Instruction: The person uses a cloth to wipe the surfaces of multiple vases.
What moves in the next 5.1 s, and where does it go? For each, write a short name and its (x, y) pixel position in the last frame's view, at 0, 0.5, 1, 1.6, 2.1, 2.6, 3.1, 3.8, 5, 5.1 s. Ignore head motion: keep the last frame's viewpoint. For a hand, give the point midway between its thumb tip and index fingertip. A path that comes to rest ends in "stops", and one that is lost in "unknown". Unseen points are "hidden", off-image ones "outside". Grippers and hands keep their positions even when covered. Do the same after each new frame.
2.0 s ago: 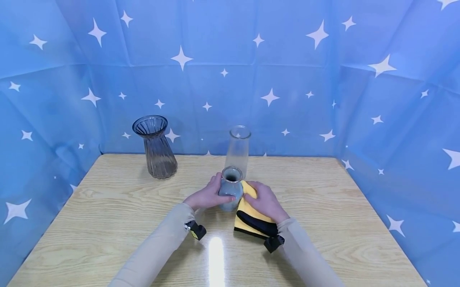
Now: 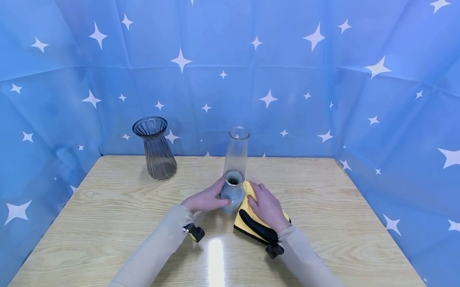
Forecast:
yellow cloth with black trim: (255, 215) (253, 225) (252, 221) (257, 208) (254, 205) (265, 210) (256, 218) (257, 223) (263, 209) (261, 208)
right hand: (254, 190) (250, 203) (248, 198) (250, 184) (252, 178) (252, 189) (251, 194) (249, 201) (248, 186) (249, 185)

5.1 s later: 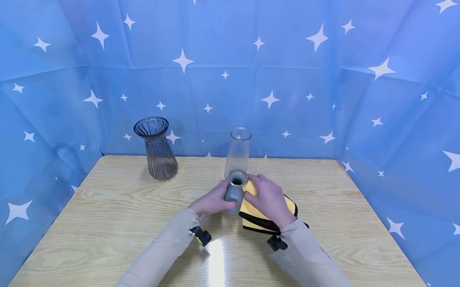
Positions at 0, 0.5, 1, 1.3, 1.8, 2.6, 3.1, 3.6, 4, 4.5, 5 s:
yellow cloth with black trim: (262, 210) (257, 204) (258, 211) (265, 212) (264, 222) (266, 214) (259, 210) (264, 212) (267, 214) (258, 219) (256, 227)
right hand: (251, 186) (256, 177) (255, 183) (255, 190) (252, 204) (256, 191) (254, 183) (255, 187) (256, 191) (256, 192) (252, 209)

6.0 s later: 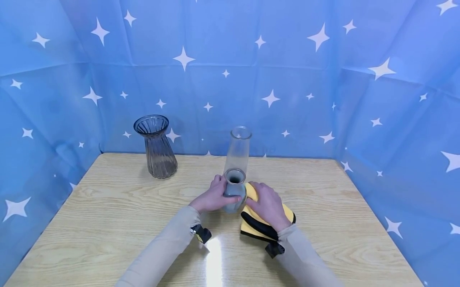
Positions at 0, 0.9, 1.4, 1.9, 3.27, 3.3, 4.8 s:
yellow cloth with black trim: (261, 214) (255, 206) (261, 212) (259, 216) (262, 209) (262, 208) (258, 214)
right hand: (253, 192) (254, 178) (253, 188) (256, 193) (253, 185) (253, 184) (253, 191)

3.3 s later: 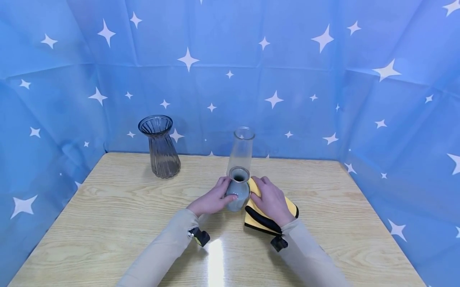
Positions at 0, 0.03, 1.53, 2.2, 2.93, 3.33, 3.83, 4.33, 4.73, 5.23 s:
small blue-gray ceramic vase: (239, 190) (239, 190) (240, 190) (239, 189) (238, 189) (238, 189) (238, 190) (240, 190) (240, 190) (231, 185)
yellow cloth with black trim: (265, 210) (265, 209) (261, 215) (263, 221) (269, 208) (261, 207) (260, 210) (265, 210) (267, 221) (268, 221)
right hand: (256, 185) (256, 184) (256, 192) (253, 203) (255, 186) (255, 180) (254, 183) (258, 187) (254, 203) (257, 201)

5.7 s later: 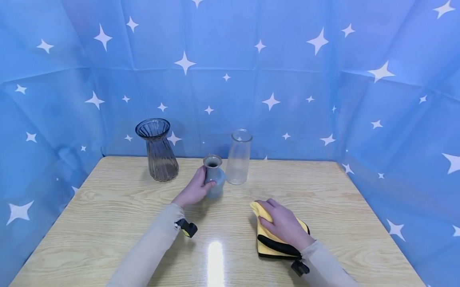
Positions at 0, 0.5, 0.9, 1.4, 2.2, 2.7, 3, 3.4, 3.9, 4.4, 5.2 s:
small blue-gray ceramic vase: (213, 175) (198, 166) (195, 162) stops
tall clear glass vase: (239, 158) (239, 158) (239, 158) (239, 158) (239, 158) (239, 158) (239, 158) (240, 158) (238, 163) (237, 172) (237, 167)
yellow cloth with black trim: (278, 234) (292, 237) (304, 234) (309, 234) (311, 219) (306, 212) (301, 210) (295, 209) (285, 211) (268, 200) (247, 182)
left hand: (217, 172) (201, 161) (197, 157) (197, 155) (217, 162) (236, 163) (237, 160) (242, 161) (241, 167) (241, 176) (240, 179)
right hand: (263, 210) (274, 214) (284, 212) (289, 211) (295, 197) (295, 188) (290, 186) (286, 185) (277, 185) (265, 173) (265, 158)

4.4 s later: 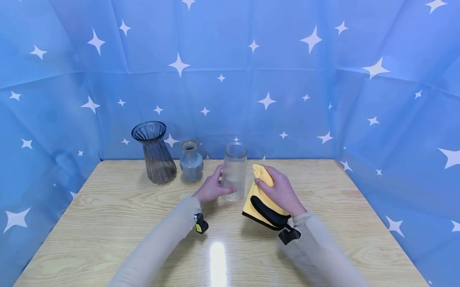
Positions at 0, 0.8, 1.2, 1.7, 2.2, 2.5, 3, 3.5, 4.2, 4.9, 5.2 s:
tall clear glass vase: (234, 172) (234, 167) (233, 166) (233, 168) (233, 169) (230, 170) (227, 173) (225, 175) (216, 178) stops
yellow cloth with black trim: (265, 200) (244, 182) (244, 182) (245, 185) (248, 186) (239, 187) (239, 206) (241, 215) (241, 217) (239, 196) (241, 192)
left hand: (238, 176) (237, 179) (237, 179) (236, 179) (237, 180) (234, 182) (233, 182) (230, 174) (225, 157) (227, 160) (231, 162)
right hand: (262, 173) (261, 158) (259, 166) (258, 165) (260, 162) (251, 164) (247, 178) (244, 190) (239, 195) (240, 168) (242, 162)

